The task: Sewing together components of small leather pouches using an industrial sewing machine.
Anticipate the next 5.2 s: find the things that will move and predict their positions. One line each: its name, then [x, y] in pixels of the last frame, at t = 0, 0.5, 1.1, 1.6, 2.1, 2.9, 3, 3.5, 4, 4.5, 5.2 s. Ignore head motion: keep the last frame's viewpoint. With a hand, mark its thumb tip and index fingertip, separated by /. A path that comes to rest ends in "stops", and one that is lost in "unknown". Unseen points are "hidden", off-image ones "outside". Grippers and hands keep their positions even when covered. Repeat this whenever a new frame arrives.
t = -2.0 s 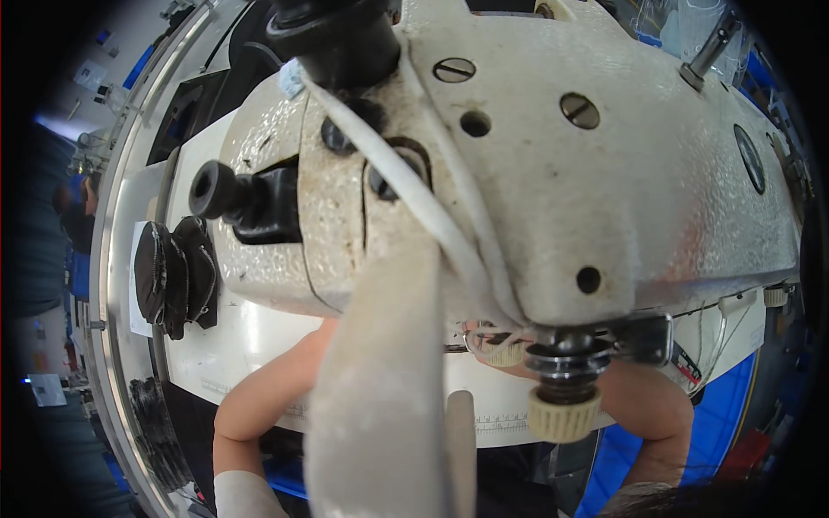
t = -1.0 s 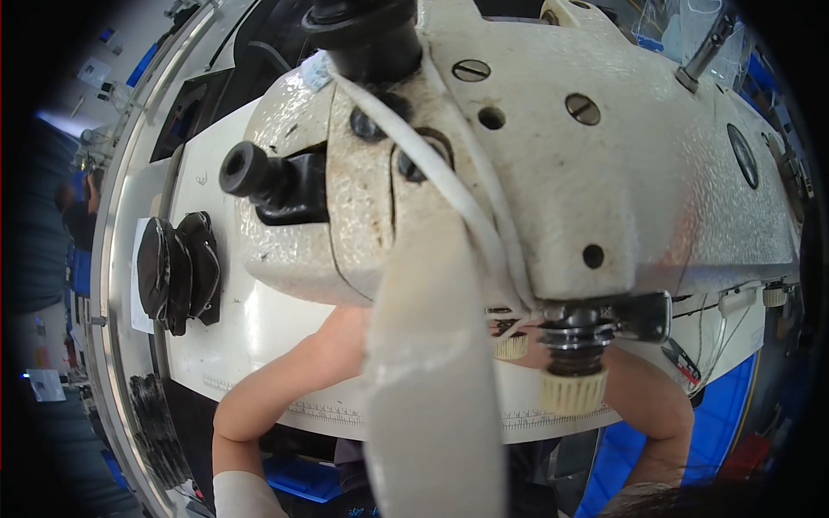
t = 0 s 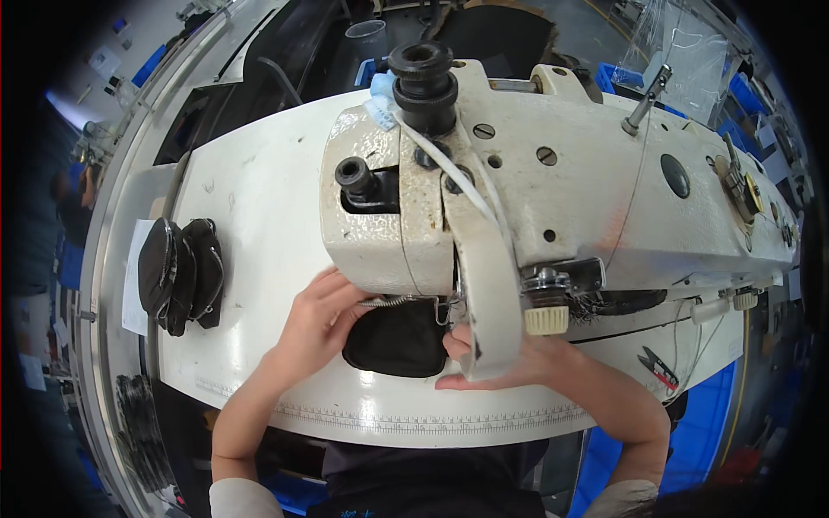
dark zippered pouch: [395, 339] [377, 342] [412, 360] [401, 319] [382, 308] [680, 472] [660, 461] hidden hidden hidden hidden
dark pouch piece with zipper: [163, 271] [163, 271] [163, 271] [163, 271] [163, 271] [163, 271] [163, 271] [163, 271] [164, 259] [398, 411] [436, 452]
left hand: [366, 304]/[372, 277] [352, 280]/[356, 261] [408, 342]/[421, 322] [385, 283]/[393, 262] [350, 254]/[341, 216] [321, 380]/[335, 340] [311, 379]/[323, 343] [138, 259]/[140, 250] [133, 249]/[121, 250] [350, 445]/[348, 402] [404, 450]/[410, 452]
right hand: [449, 382]/[463, 350] [458, 365]/[446, 345] [465, 376]/[474, 380] [454, 356]/[465, 357] [428, 389]/[466, 390] [679, 493]/[691, 482] [661, 490]/[670, 489] [460, 413]/[446, 404] [440, 416]/[429, 405] [409, 431]/[412, 410] [421, 468]/[427, 456]

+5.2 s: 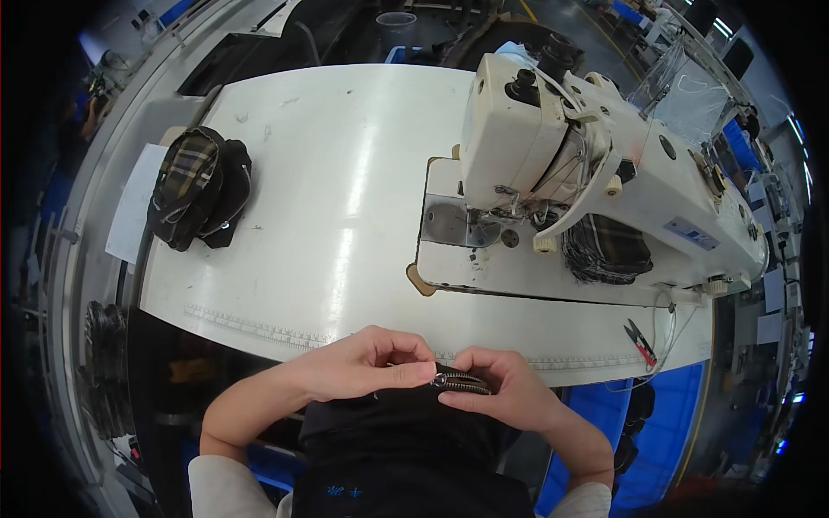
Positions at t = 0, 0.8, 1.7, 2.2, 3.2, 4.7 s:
dark pouch piece with zipper: [447, 392] [448, 391] [388, 287] [382, 286] [295, 230] [364, 281]
plaid fabric panel: [613, 245] [613, 245] [613, 245] [590, 252] [443, 299] hidden
left hand: [434, 371]/[434, 380] [390, 354]/[390, 369] [410, 340]/[429, 320] [401, 337]/[426, 308] [286, 273]/[307, 229] [402, 307]/[439, 266]
right hand: [443, 399]/[446, 389] [472, 330]/[463, 339] [469, 273]/[472, 279] [610, 274]/[603, 258] [471, 375]/[474, 328] [433, 340]/[452, 338]

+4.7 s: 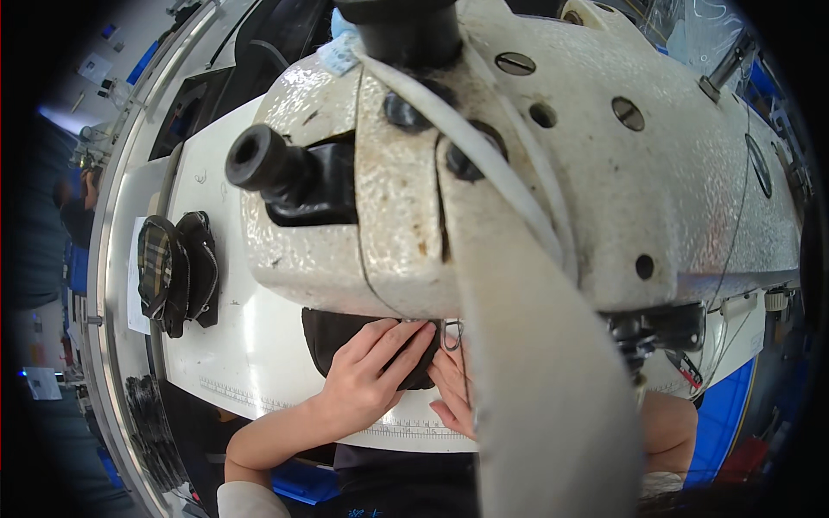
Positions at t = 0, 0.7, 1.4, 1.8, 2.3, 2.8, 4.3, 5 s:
dark pouch piece with zipper: [356, 339] [360, 331] [372, 312] [378, 300] [377, 306] [383, 328] hidden [348, 293]
left hand: [395, 371]/[427, 328] [409, 357]/[434, 315] [425, 327]/[440, 303] [426, 322]/[429, 297] [412, 331]/[430, 326] [415, 343]/[429, 337] [404, 330]/[422, 313] [435, 323]/[445, 301]
right hand: [438, 399]/[460, 392] [441, 390]/[459, 366] [479, 362]/[465, 341] [482, 327]/[476, 293] [478, 337]/[459, 320] [481, 363]/[467, 352] [489, 332]/[493, 332] [500, 328]/[490, 310]

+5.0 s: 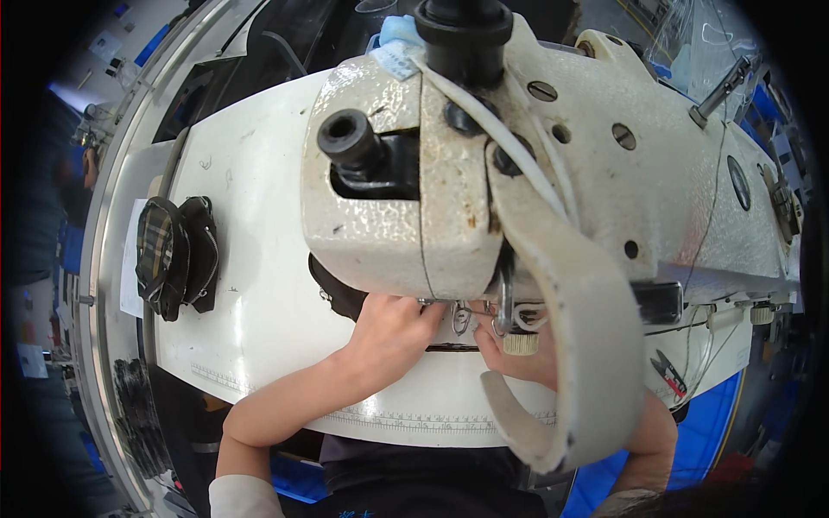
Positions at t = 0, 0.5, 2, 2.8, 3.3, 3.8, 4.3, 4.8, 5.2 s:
dark pouch piece with zipper: [342, 287] [348, 290] hidden [329, 302] [329, 292] [332, 302] stops
left hand: [425, 320]/[435, 300] [429, 335]/[441, 311] [417, 342]/[426, 314] [405, 329]/[411, 309] [401, 313]/[419, 305] [408, 328]/[423, 328] [412, 333]/[428, 327] [406, 343]/[426, 335] [395, 349]/[424, 335]
right hand: [487, 327]/[478, 309] [488, 340]/[478, 326] [455, 371]/[453, 355] [463, 329]/[457, 310] [464, 338]/[455, 326] [463, 349]/[453, 332] [476, 364]/[480, 360] [476, 362]/[484, 356] [488, 371]/[493, 361]

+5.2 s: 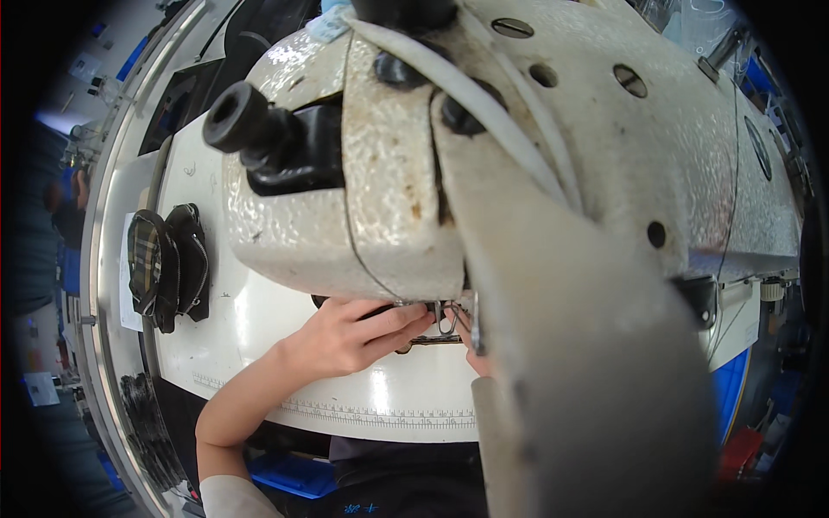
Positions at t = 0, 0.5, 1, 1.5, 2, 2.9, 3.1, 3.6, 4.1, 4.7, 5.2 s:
dark pouch piece with zipper: [326, 302] [327, 302] [334, 304] [340, 305] [350, 309] [343, 326] [326, 329] [328, 321] [339, 308] [367, 297] [375, 294]
left hand: [393, 343]/[422, 326] [394, 338]/[427, 320] [394, 321]/[422, 298] [426, 314]/[434, 294] [435, 320]/[443, 282] [403, 347]/[432, 317] [407, 361]/[436, 325] [420, 347]/[445, 321] [406, 322]/[418, 302] [387, 299]/[389, 275] [372, 280]/[391, 258]
right hand: [491, 360]/[496, 349] [490, 358]/[491, 351] [479, 327]/[490, 326] [493, 317]/[498, 309] [489, 315]/[492, 308] [462, 370]/[447, 347] [457, 389]/[450, 368] [464, 392]/[462, 373] [471, 341]/[465, 320] [442, 310]/[439, 296] [454, 317]/[446, 296]

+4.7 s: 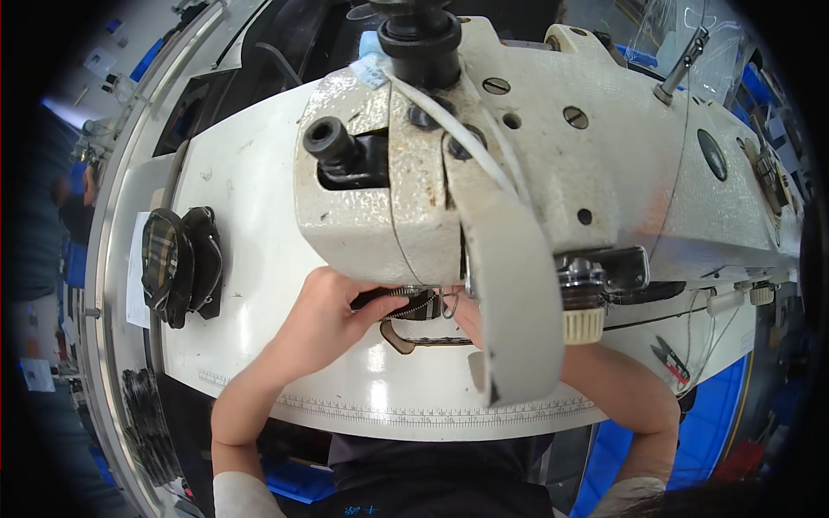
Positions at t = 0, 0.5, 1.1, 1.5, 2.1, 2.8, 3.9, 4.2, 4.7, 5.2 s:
dark pouch piece with zipper: [378, 300] [385, 299] [388, 302] hidden hidden hidden hidden hidden [334, 310] [376, 340]
left hand: [397, 301]/[400, 279] [383, 286]/[401, 266] [399, 319]/[421, 301] [404, 332]/[433, 314] [406, 307]/[411, 294] [411, 292]/[409, 280] [433, 294]/[421, 280] [436, 307]/[424, 294] [435, 323]/[435, 309] [408, 351]/[403, 330]
right hand: [447, 316]/[445, 303] [458, 323]/[451, 303] [472, 342]/[460, 329] [476, 360]/[477, 350] [473, 334]/[467, 319] [476, 343]/[473, 335] [462, 357]/[462, 341] [449, 358]/[449, 329] [464, 350]/[471, 332] [449, 341]/[448, 329]

